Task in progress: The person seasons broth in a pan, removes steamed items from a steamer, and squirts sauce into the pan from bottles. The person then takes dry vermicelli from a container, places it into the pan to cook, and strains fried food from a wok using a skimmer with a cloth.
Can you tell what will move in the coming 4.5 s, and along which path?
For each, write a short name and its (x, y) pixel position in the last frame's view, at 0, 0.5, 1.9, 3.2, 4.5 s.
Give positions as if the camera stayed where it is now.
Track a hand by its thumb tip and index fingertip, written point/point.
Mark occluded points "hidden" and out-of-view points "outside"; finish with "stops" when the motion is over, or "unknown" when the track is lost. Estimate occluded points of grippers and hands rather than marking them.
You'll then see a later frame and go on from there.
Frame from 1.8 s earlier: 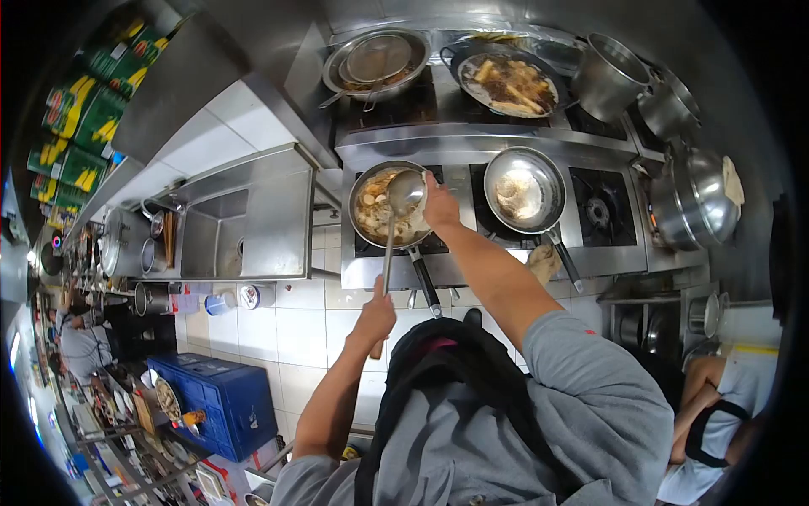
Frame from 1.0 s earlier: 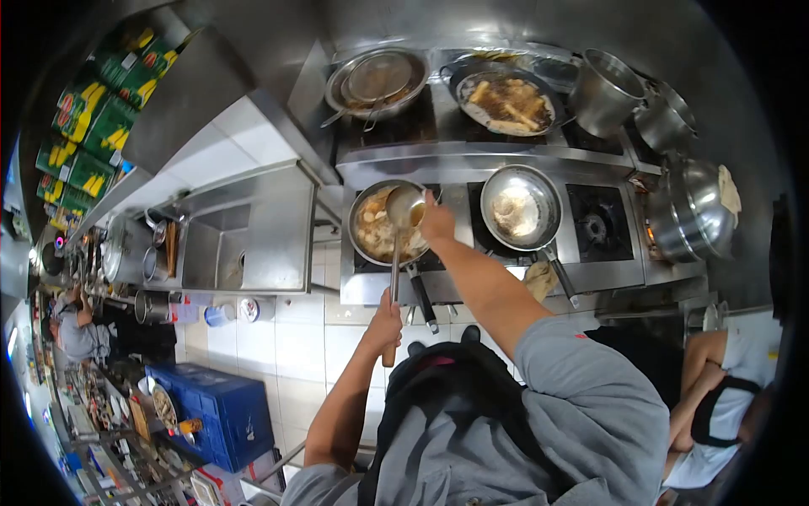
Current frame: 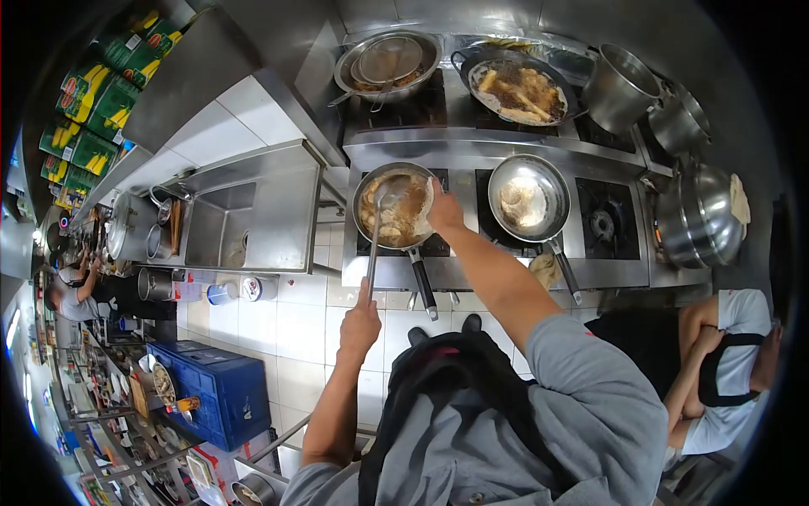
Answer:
long steel ladle with wooden handle: (374, 247) (365, 244) (372, 257) (394, 242) (374, 251)
bundle of vermicelli: (423, 213) (413, 218) (397, 218) (405, 225) (405, 225)
tan cloth: (545, 269) (545, 269) (545, 269) (480, 163) (379, 271)
left hand: (377, 306)/(366, 279) (367, 305)/(356, 279) (375, 312)/(365, 297) (386, 315)/(377, 285) (358, 310)/(354, 282)
right hand: (433, 210)/(437, 179) (431, 198)/(424, 173) (419, 200)/(418, 182) (475, 176)/(472, 171) (376, 285)/(371, 270)

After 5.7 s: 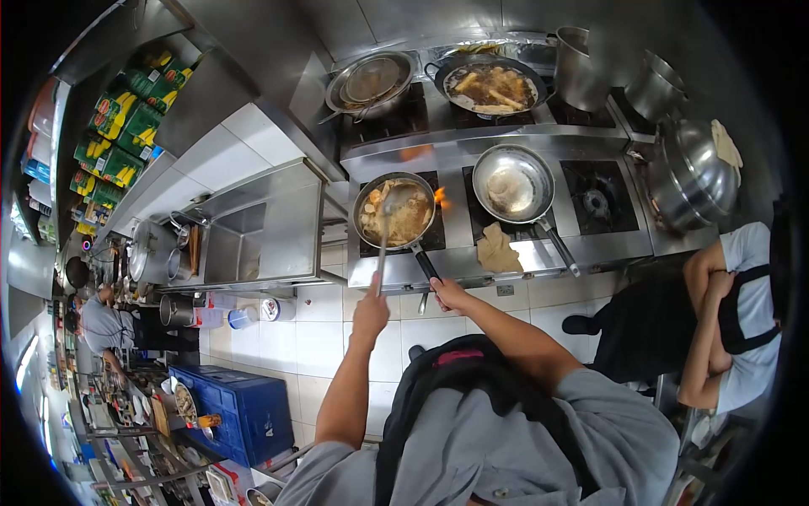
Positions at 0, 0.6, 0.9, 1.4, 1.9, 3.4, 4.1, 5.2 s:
long steel ladle with wooden handle: (383, 247) (365, 257) (364, 243) (346, 251) (365, 247) (362, 254) (420, 244) (664, 219)
left hand: (380, 301)/(371, 276) (354, 309)/(350, 282) (358, 292)/(350, 267) (343, 303)/(335, 277) (350, 298)/(346, 272) (348, 303)/(345, 276) (423, 295)/(424, 300) (667, 260)/(659, 263)
right hand: (430, 279)/(431, 292) (436, 281)/(434, 293) (468, 296)/(462, 305) (521, 346)/(521, 348) (526, 363)/(525, 364) (535, 384)/(534, 385) (573, 362)/(571, 363) (750, 320)/(753, 333)

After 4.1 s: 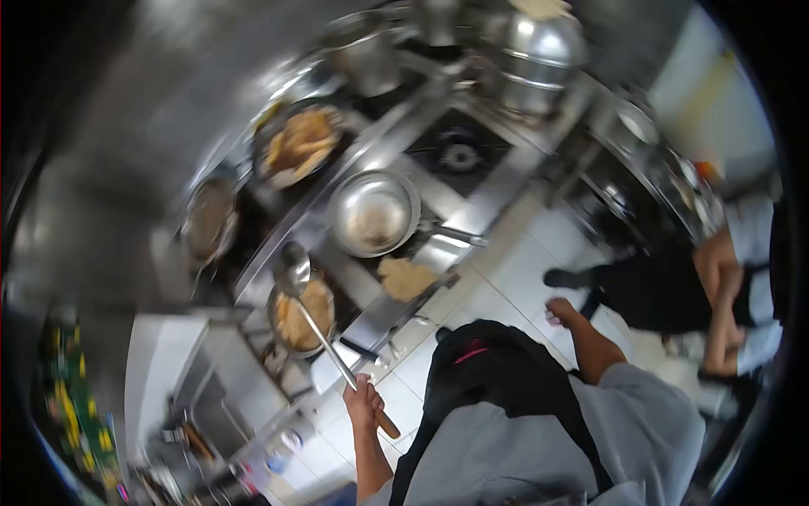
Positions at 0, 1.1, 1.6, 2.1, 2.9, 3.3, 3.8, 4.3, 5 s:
long steel ladle with wooden handle: (326, 342) (556, 103) (489, 133) (304, 368) (287, 374) (285, 373) (288, 372) (303, 310) hidden
squeeze bottle of brown sauce: hidden (676, 140) (679, 89) (391, 301) (355, 334) (355, 333) (369, 310) (453, 253) (682, 92)
left hand: (361, 378)/(366, 381) (552, 168)/(546, 176) (514, 211)/(519, 215) (368, 384)/(373, 383) (327, 396)/(324, 393) (316, 398)/(307, 394) (323, 397)/(322, 394) (330, 336)/(335, 327) (396, 287)/(395, 283)
right hand: (545, 304)/(544, 306) (676, 120)/(688, 125) (674, 85)/(680, 77) (371, 304)/(360, 296) (322, 339)/(332, 335) (327, 343)/(331, 332) (364, 328)/(347, 295) (445, 268)/(439, 227) (676, 82)/(694, 87)

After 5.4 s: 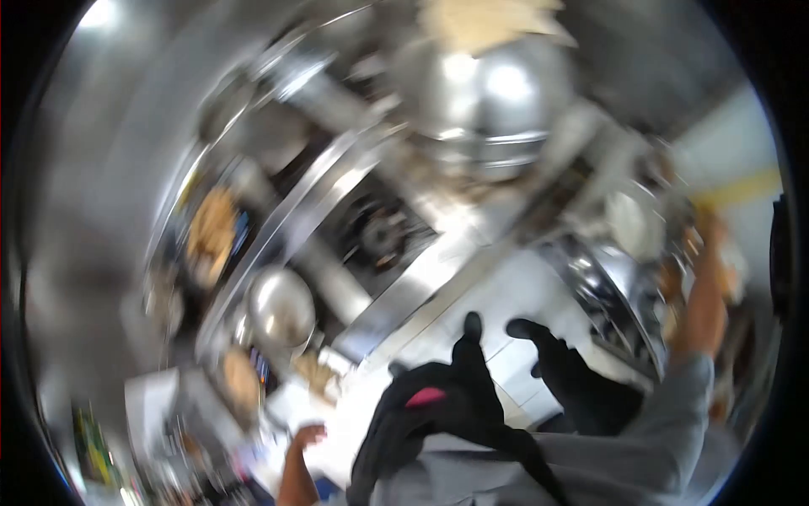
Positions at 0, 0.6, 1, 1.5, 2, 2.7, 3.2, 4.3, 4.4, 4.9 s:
tan cloth: (315, 374) (311, 367) (313, 415) (351, 433) (427, 495) (405, 471) (355, 424) (168, 346) (169, 341) (207, 303)
round wire mesh skimmer: (162, 301) (162, 301) (162, 301) (162, 301) (162, 301) (162, 301) (162, 301) (132, 282) (133, 263) (195, 237)
left hand: (320, 435)/(325, 427) (319, 382)/(316, 382) (298, 416)/(305, 410) (315, 440)/(315, 433) (384, 483)/(388, 478) (396, 474)/(413, 459) (328, 476)/(329, 459) (156, 344)/(158, 337) (156, 340)/(159, 331) (189, 298)/(199, 295)
right hand: (700, 209)/(709, 206) (499, 328)/(502, 317) (316, 420)/(315, 412) (383, 433)/(387, 427) outside outside/(402, 495) (340, 404)/(330, 401) (481, 417)/(482, 417) (480, 421)/(483, 419) (468, 396)/(468, 392)

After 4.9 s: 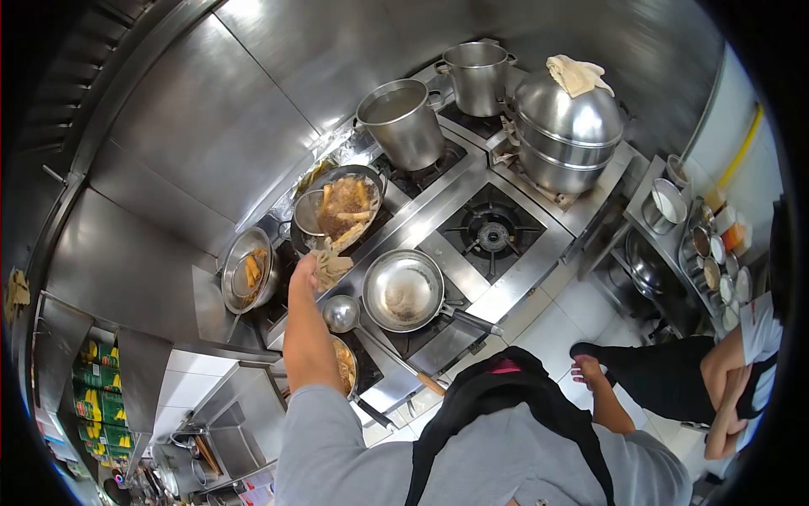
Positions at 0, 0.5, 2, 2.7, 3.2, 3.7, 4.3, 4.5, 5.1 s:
tan cloth: (330, 266) (317, 272) (301, 265) (312, 270) (324, 277) (293, 267) (297, 275) (304, 281) (313, 274)
round wire mesh skimmer: (319, 213) (318, 214) (319, 194) (326, 193) (332, 199) (318, 193) (307, 193) (324, 209) (331, 215)
left hand: (317, 253)/(328, 253) (309, 259)/(319, 256) (291, 252)/(299, 249) (304, 255)/(301, 251) (312, 253)/(312, 250) (297, 265)/(285, 256) (290, 264)/(280, 257) (298, 271)/(288, 264) (302, 261)/(314, 261)
right hand: (576, 360)/(574, 359) (582, 383)/(580, 383) (581, 376)/(578, 376) (570, 367)/(568, 367) (576, 378)/(573, 378) (575, 371)/(573, 371) (575, 374)/(572, 374) (574, 380)/(571, 380) (574, 386)/(571, 385)

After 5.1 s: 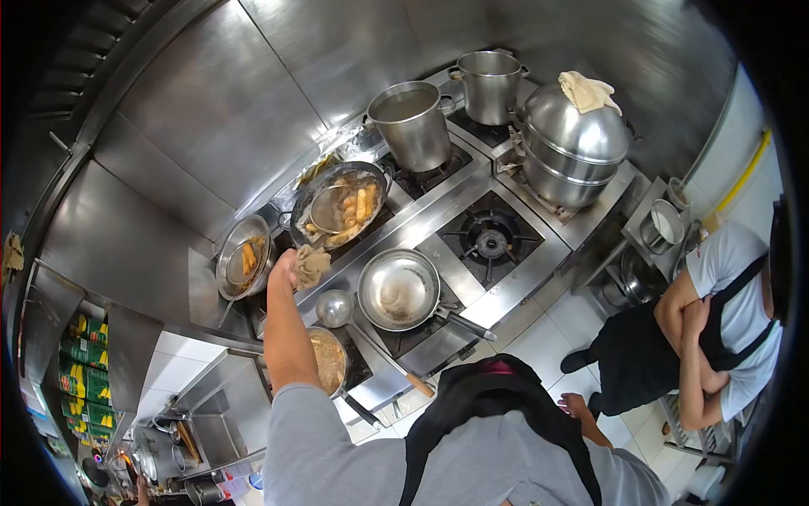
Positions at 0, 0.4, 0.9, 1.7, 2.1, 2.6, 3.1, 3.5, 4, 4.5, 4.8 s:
tan cloth: (311, 266) (305, 257) (310, 241) (335, 243) (325, 246) (324, 259) (292, 280) (309, 281) (331, 257) (312, 255) (301, 267)
round wire mesh skimmer: (334, 209) (321, 200) (321, 179) (328, 189) (337, 190) (341, 188) (325, 206) (321, 210) (340, 199) (338, 183) (330, 197)
left hand: (302, 252)/(313, 253) (294, 243)/(305, 242) (305, 234)/(298, 230) (322, 226)/(321, 227) (317, 231)/(326, 231) (321, 247)/(313, 239) (283, 266)/(279, 256) (300, 268)/(291, 259) (323, 244)/(332, 242) (304, 243)/(306, 235) (295, 253)/(292, 244)
right hand: (562, 396)/(559, 395) (562, 405)/(559, 403) (567, 387)/(564, 386) (570, 388)/(565, 388) (564, 396)/(560, 397) (564, 380)/(560, 379) (564, 398)/(561, 398) (566, 374)/(563, 373) (560, 397)/(557, 396) (562, 388)/(558, 388) (562, 379)/(559, 380)

